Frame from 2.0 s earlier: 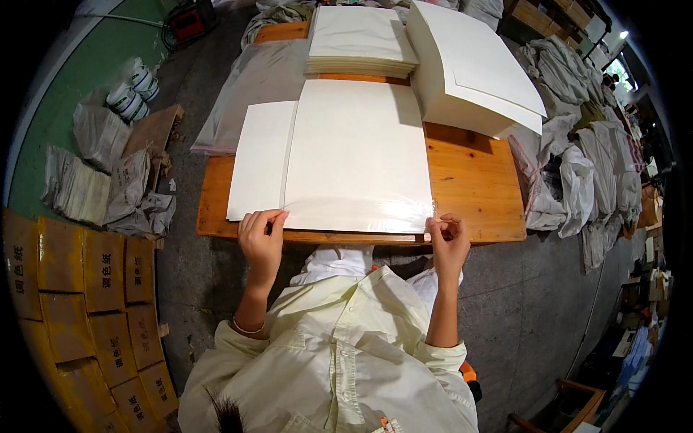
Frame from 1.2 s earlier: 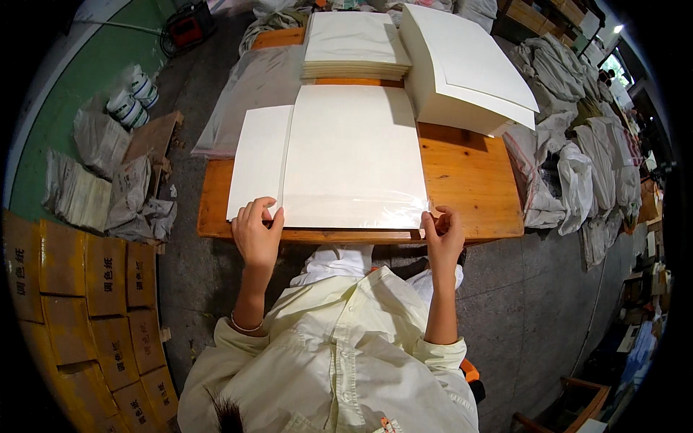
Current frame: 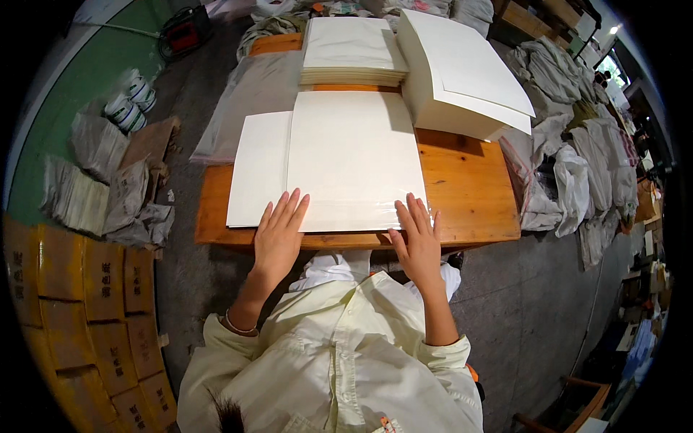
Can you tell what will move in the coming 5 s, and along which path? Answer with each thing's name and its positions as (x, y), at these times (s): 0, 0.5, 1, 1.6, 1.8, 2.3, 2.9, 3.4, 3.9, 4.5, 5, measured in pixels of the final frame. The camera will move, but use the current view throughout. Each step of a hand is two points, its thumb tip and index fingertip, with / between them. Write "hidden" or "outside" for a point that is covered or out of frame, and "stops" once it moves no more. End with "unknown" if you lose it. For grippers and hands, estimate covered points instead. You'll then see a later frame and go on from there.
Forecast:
plastic-wrapped pack of white paper: (355, 160) (360, 157) (352, 171) (357, 40) (346, 43) (354, 42) stops
bunch of loose white paper sheets: (260, 168) (260, 168) (260, 168) (260, 168) (260, 168) (260, 168) (260, 168) (334, 162) stops
left hand: (301, 231)/(306, 198) (310, 236)/(314, 217) (282, 194)/(275, 174) (291, 196)/(281, 175) (285, 199)/(274, 178) (286, 197)/(276, 175) (362, 232)/(370, 192) (354, 227)/(359, 192) (339, 197)/(338, 193) (350, 195)/(348, 193) (336, 185)/(335, 172)
right hand: (394, 230)/(402, 203) (437, 256)/(422, 240) (439, 234)/(430, 235) (392, 62)/(388, 64) (386, 69)/(383, 71) (390, 79)/(389, 96) (426, 185)/(420, 174) (424, 196)/(420, 181) (418, 207)/(418, 181) (412, 212)/(419, 177) (415, 198)/(415, 189)

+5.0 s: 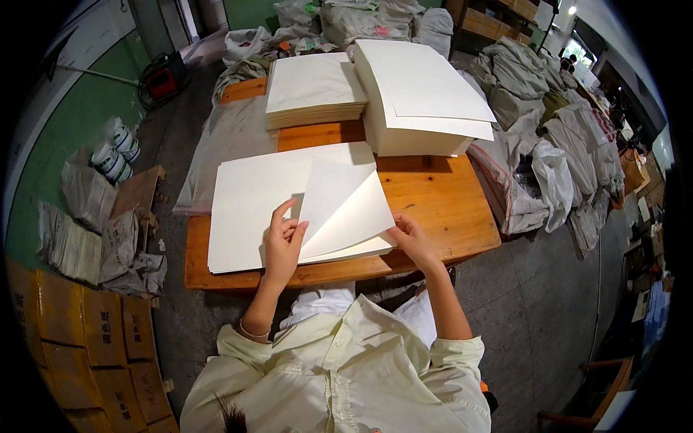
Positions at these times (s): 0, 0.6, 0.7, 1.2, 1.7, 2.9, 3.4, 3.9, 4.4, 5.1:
left hand: (306, 225)/(304, 213) (333, 258)/(329, 222) (333, 256)/(329, 221) (332, 254)/(329, 223) (330, 251)/(327, 222) (318, 239)/(323, 214) (319, 243)/(327, 222) (329, 254)/(331, 223) (331, 262)/(333, 227) (325, 253)/(329, 225)
right hand: (385, 226)/(386, 217) (383, 221)/(387, 235) (383, 221)/(386, 234) (390, 216)/(384, 230) (406, 209)/(383, 223) (384, 239)/(388, 205) (380, 239)/(390, 202) (378, 240)/(390, 203) stops

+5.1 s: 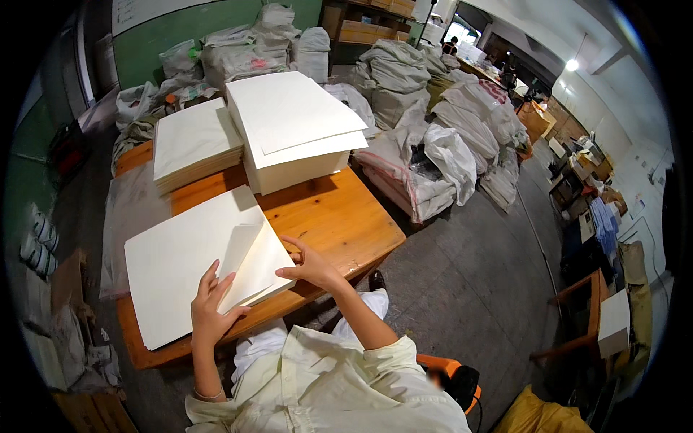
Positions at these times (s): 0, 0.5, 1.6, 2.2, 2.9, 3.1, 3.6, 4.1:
left hand: (239, 302)/(233, 275) (224, 295)/(224, 271) (225, 292)/(221, 270) (223, 289)/(222, 266) (223, 290)/(227, 268) (231, 294)/(234, 270) (230, 294)/(234, 269) (222, 291)/(224, 266)

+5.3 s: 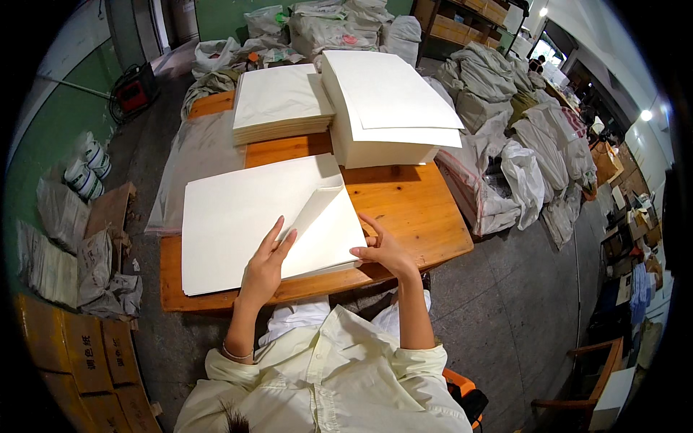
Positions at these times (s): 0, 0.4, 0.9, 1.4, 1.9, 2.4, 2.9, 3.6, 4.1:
left hand: (282, 253)/(296, 232) (293, 261)/(303, 238) (296, 262)/(308, 241) (299, 266)/(309, 246) (287, 255)/(303, 239) (287, 256)/(300, 236) (283, 254)/(301, 238) (289, 255)/(302, 239) (282, 254)/(304, 241)

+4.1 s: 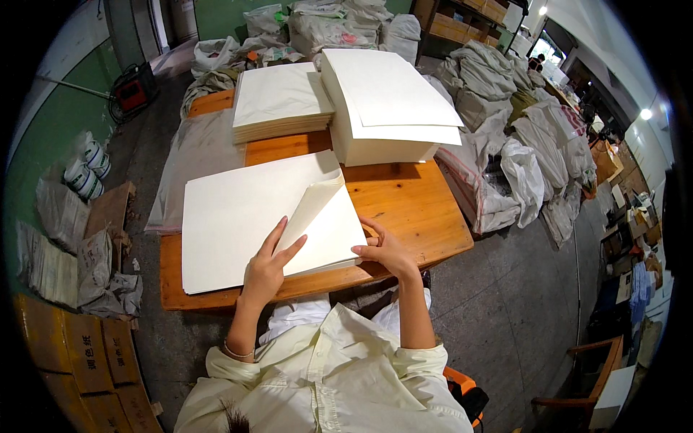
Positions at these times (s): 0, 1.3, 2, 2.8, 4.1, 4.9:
left hand: (283, 252)/(304, 238) (289, 253)/(303, 236) (295, 258)/(304, 237) (289, 252)/(293, 223) (308, 269)/(306, 241) (299, 259)/(296, 243)
right hand: (353, 247)/(358, 220) (355, 229)/(363, 213) (370, 203)/(356, 200) (357, 211)/(340, 212) (350, 246)/(358, 214) (354, 240)/(358, 216)

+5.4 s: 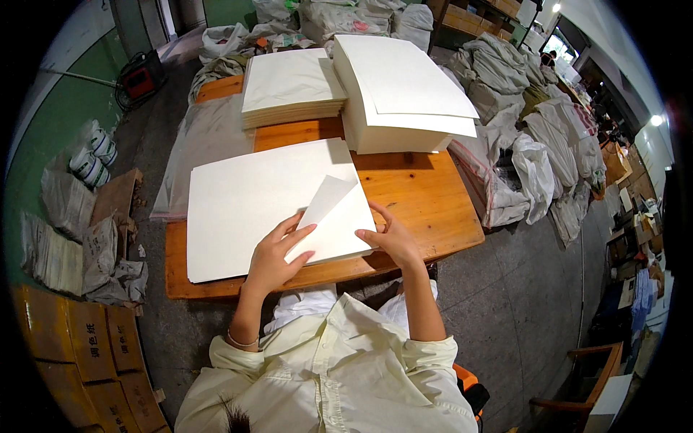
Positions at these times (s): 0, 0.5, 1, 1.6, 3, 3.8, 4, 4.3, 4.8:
left hand: (305, 250)/(309, 222) (292, 238)/(296, 216) (306, 249)/(308, 223) (315, 261)/(314, 227) (305, 248)/(310, 226) (299, 242)/(306, 220) (301, 244)/(309, 223) (302, 246)/(311, 226) (313, 262)/(315, 231)

